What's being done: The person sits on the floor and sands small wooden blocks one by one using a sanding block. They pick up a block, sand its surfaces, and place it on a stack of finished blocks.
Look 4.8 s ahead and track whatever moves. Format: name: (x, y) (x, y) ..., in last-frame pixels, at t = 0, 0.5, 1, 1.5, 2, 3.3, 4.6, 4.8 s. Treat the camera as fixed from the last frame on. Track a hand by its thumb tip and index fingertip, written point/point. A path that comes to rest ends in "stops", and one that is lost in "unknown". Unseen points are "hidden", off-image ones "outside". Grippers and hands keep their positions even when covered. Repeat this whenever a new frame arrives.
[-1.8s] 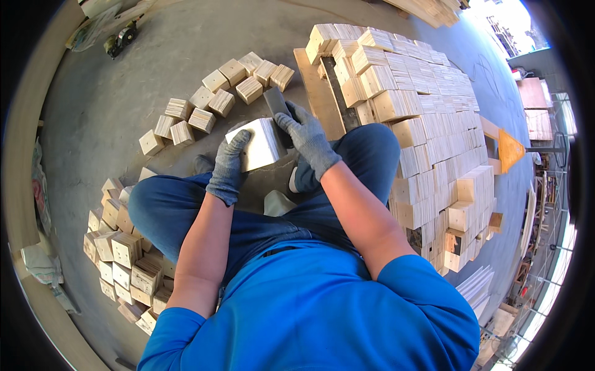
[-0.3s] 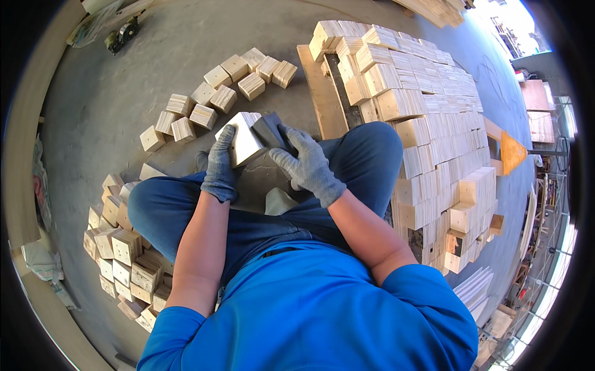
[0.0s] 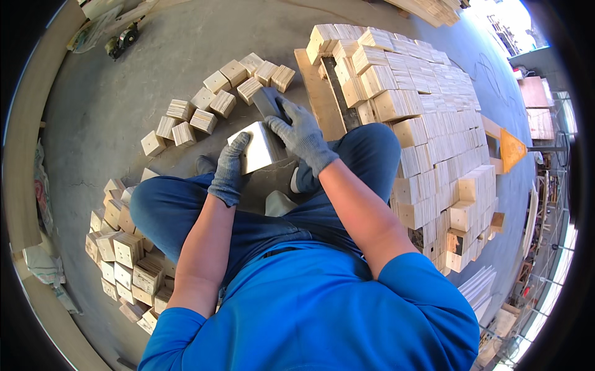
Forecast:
light wooden block: (255, 147) (259, 147) (250, 143) (244, 140) (259, 143) (247, 130) (241, 135) (240, 135)
dark gray sanding block: (271, 109) (270, 108) (270, 129) (275, 149) (296, 120) (285, 135) (265, 114) (262, 113)
left hand: (243, 133)/(252, 132) (251, 133)/(257, 132) (245, 132)/(249, 128) (238, 130)/(239, 128) (244, 132)/(248, 125) (234, 133)/(236, 116) (225, 127)/(240, 121) (223, 127)/(238, 121)
right hand: (269, 122)/(280, 102) (268, 122)/(279, 100) (269, 139)/(277, 117) (273, 153)/(278, 132) (291, 117)/(294, 111) (291, 131)/(282, 128) (266, 127)/(276, 105) (263, 128)/(274, 106)

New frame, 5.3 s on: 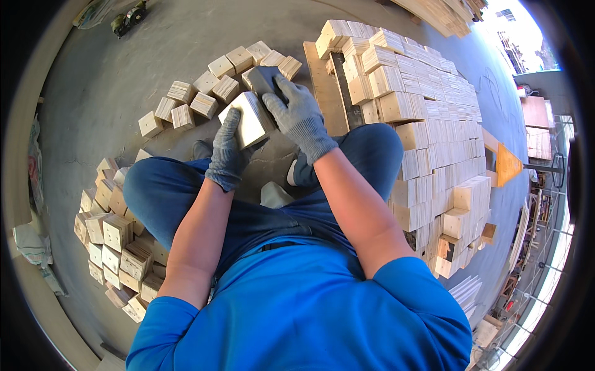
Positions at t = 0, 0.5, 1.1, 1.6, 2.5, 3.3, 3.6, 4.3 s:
light wooden block: (247, 120) (249, 123) (246, 122) (245, 124) (247, 130) (250, 128) (261, 132) (245, 123)
dark gray sanding block: (265, 86) (275, 100) (281, 122) (266, 104) (267, 121) (277, 103) (293, 98) (301, 114)
left hand: (231, 109)/(248, 105) (235, 112)/(250, 110) (231, 112)/(248, 110) (234, 113)/(244, 114) (239, 117)/(251, 118) (240, 116)/(251, 118) (241, 120)/(256, 118) (248, 117)/(233, 107)
right hand: (266, 100)/(280, 80) (274, 114)/(288, 93) (282, 130)/(293, 110) (268, 119)/(279, 99) (269, 133)/(280, 109) (277, 119)/(289, 98) (291, 97)/(297, 90) (297, 111)/(299, 105)

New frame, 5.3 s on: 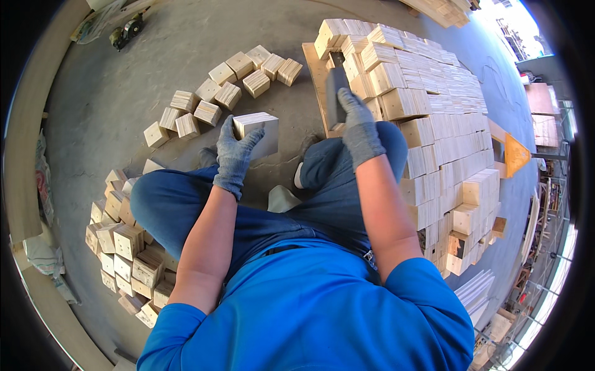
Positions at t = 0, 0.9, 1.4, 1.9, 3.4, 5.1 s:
light wooden block: (257, 134) (252, 136) (274, 123) (366, 105) (465, 204) hidden
dark gray sanding block: (336, 96) (411, 106) (416, 113) stops
left hand: (259, 132)/(232, 118) (244, 131)/(238, 120) (254, 121)/(260, 110) (246, 106)/(262, 96) (237, 127)/(239, 122) (255, 148)/(247, 138)
right hand: (341, 90)/(340, 90) (401, 112)/(421, 101) (284, 144)/(310, 108) (370, 127)/(389, 105) (460, 198)/(476, 203) (344, 188)/(328, 157)

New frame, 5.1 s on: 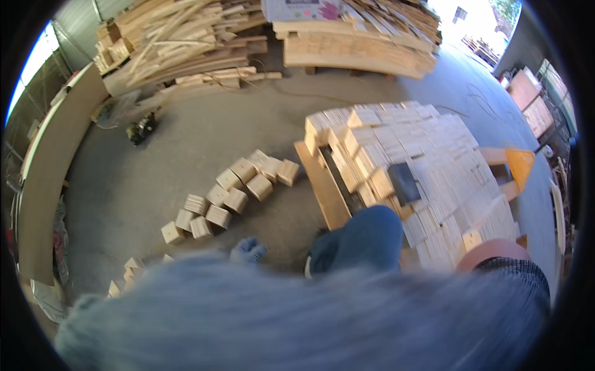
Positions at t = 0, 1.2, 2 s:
dark gray sanding block: (403, 183) (402, 182) (414, 172)
left hand: (262, 248)/(254, 239) (270, 248)/(261, 240) (257, 232)/(250, 231)
right hand: (308, 275)/(286, 254) (398, 180)/(413, 154) (409, 182)/(424, 166)

